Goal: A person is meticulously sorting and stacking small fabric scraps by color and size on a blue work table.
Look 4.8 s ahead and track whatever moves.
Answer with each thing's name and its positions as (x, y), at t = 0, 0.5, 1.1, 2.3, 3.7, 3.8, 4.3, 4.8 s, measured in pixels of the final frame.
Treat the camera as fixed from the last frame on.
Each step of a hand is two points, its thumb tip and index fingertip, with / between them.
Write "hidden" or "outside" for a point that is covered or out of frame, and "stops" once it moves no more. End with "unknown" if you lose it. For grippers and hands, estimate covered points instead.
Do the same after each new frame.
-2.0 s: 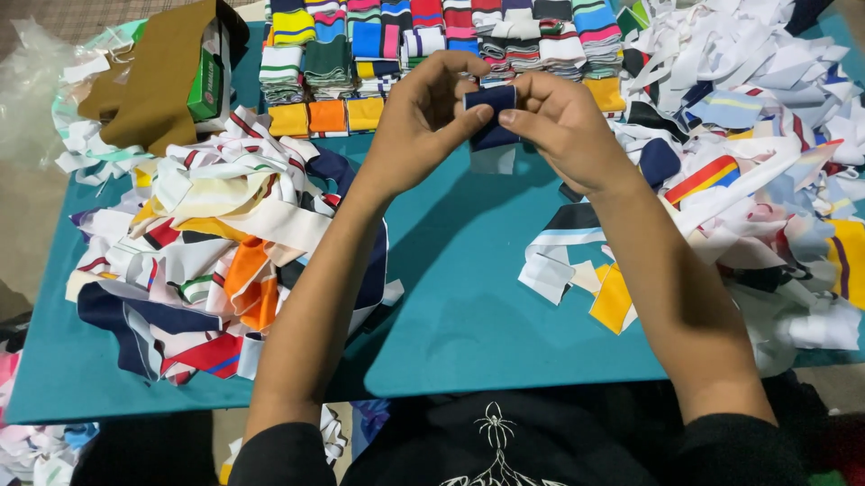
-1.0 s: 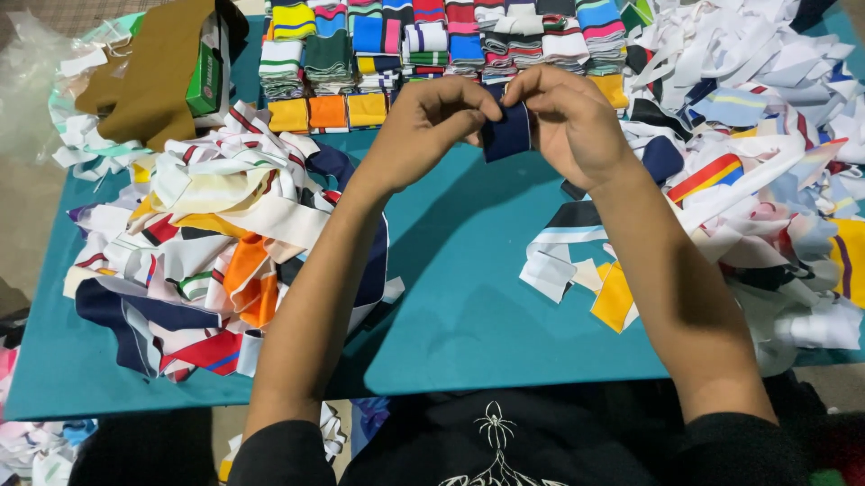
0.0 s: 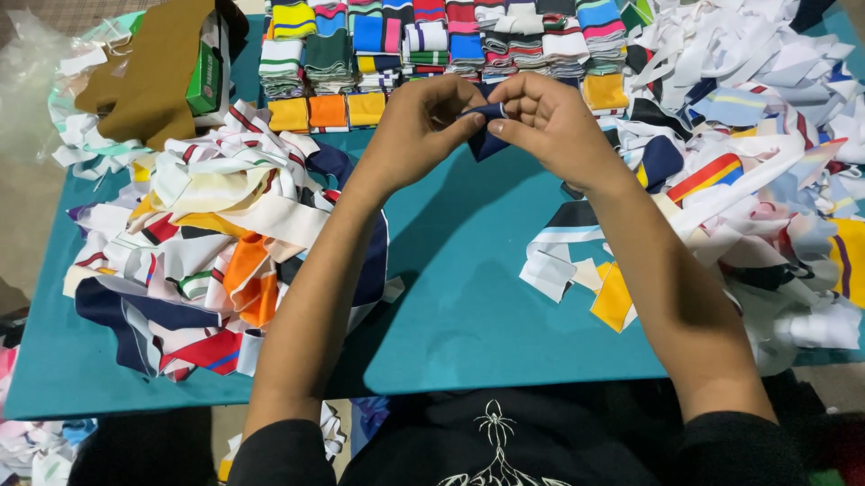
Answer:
navy blue fabric strip: (487, 131) (429, 80) (318, 103) (327, 107) stops
left hand: (485, 115)/(486, 117) (421, 75)/(419, 82) (306, 87)/(313, 95) (306, 86)/(304, 80) (423, 189)/(423, 185) (424, 190)/(422, 185) (369, 151)/(374, 133) (246, 127)/(256, 116)
right hand: (489, 125)/(489, 105) (495, 116)/(489, 108) (468, 169)/(465, 164) (468, 168)/(466, 162) (466, 181)/(460, 167) stops

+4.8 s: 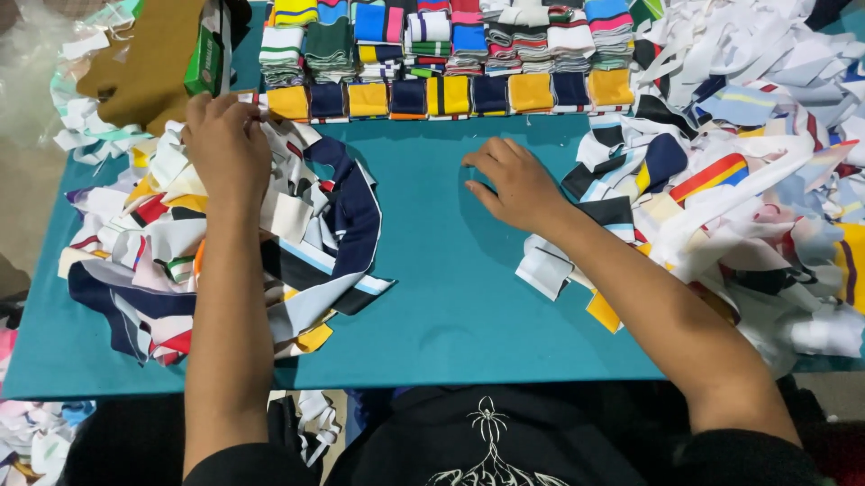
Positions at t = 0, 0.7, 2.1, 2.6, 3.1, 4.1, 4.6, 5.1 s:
white fabric strip with red stripe: hidden hidden (465, 180) (474, 166) (442, 137) (448, 147) (454, 161) (462, 142)
left hand: (247, 122)/(258, 111) (362, 165)/(360, 170) (349, 167)/(349, 146) (369, 177)/(366, 174) (297, 129)/(280, 112) (269, 136)/(283, 104) (291, 147)/(281, 120) (291, 138)/(270, 104)
right hand: (468, 185)/(463, 164) (467, 188)/(460, 164) (536, 109)/(552, 104) (552, 119)/(553, 111) (548, 193)/(545, 148) (607, 139)/(598, 137) (616, 123)/(611, 114) (635, 101)/(653, 79)

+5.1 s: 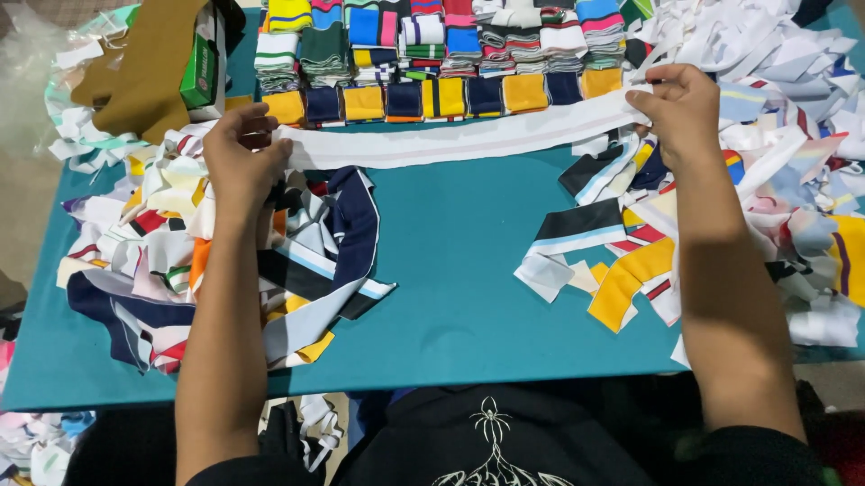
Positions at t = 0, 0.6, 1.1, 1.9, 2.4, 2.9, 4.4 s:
white fabric strip with red stripe: (459, 140) (487, 253) (477, 266) (475, 273) (475, 274) (476, 274) (476, 262)
left hand: (290, 139)/(268, 106) (380, 322)/(402, 303) (472, 136)/(477, 129) (471, 131)/(481, 129) (482, 144)/(482, 137) stops
right hand: (630, 96)/(647, 75) (540, 107)/(538, 83) (487, 122)/(484, 105) (492, 137)/(485, 142) (489, 140)/(485, 142) (491, 136)/(484, 141) (485, 142)/(485, 141)

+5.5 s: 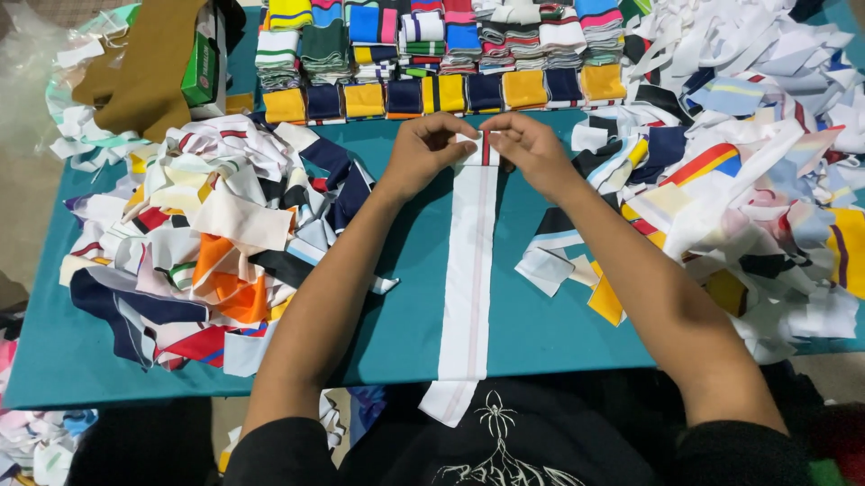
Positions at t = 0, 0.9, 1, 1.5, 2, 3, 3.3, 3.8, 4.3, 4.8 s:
right hand: (493, 136)/(480, 125) (484, 134)/(483, 133) (482, 137)/(481, 134) (490, 143)/(484, 139) (493, 140)/(482, 131) (481, 146)/(482, 144) (483, 140)/(479, 139) (502, 147)/(482, 143) (486, 139)/(481, 137) (485, 139)/(481, 135)

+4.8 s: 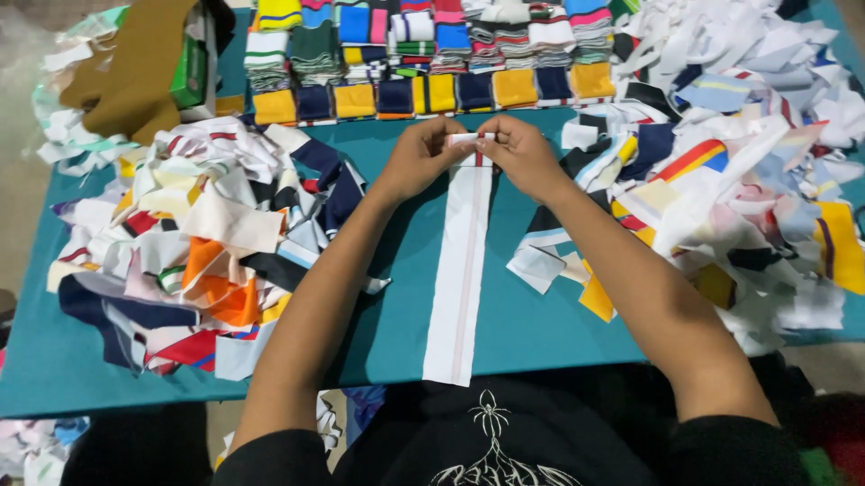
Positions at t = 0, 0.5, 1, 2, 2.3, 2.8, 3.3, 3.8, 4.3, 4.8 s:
white fabric strip with red stripe: (459, 254) (460, 247) (463, 240) (460, 247) (460, 244) (459, 232) (460, 225) (459, 229) (457, 219) (460, 211)
left hand: (476, 146)/(475, 138) (476, 143)/(471, 136) (471, 143)/(468, 138) (448, 151)/(469, 141) (462, 151)/(468, 138) (467, 147)/(467, 143) (463, 154)/(462, 153) (442, 145)/(460, 140) (464, 155)/(460, 126) (475, 153)/(469, 154)
right hand: (477, 139)/(474, 135) (475, 140)/(470, 134) (477, 140)/(474, 137) (492, 149)/(478, 142) (494, 142)/(475, 136) (476, 136)/(471, 138) (472, 136)/(471, 142) (485, 148)/(470, 146) (470, 148)/(467, 141) (474, 148)/(471, 145)

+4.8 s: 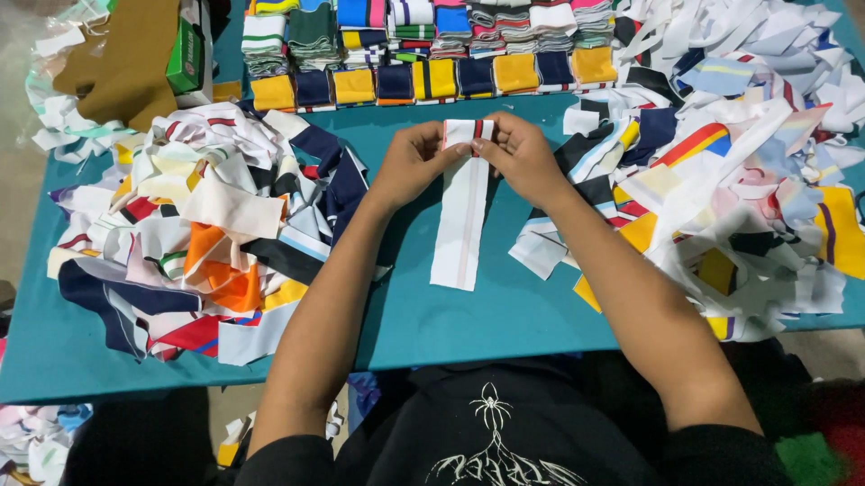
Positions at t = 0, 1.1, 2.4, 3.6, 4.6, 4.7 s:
white fabric strip with red stripe: (461, 203) (462, 193) (465, 163) (467, 154) (463, 142) (466, 135)
left hand: (476, 144)/(469, 145) (462, 148)/(465, 131) (458, 139)/(463, 133) (466, 148)/(464, 148) (458, 141)/(454, 110) (467, 156)/(467, 137)
right hand: (474, 139)/(471, 136) (491, 139)/(472, 130) (471, 135)/(470, 126) stops

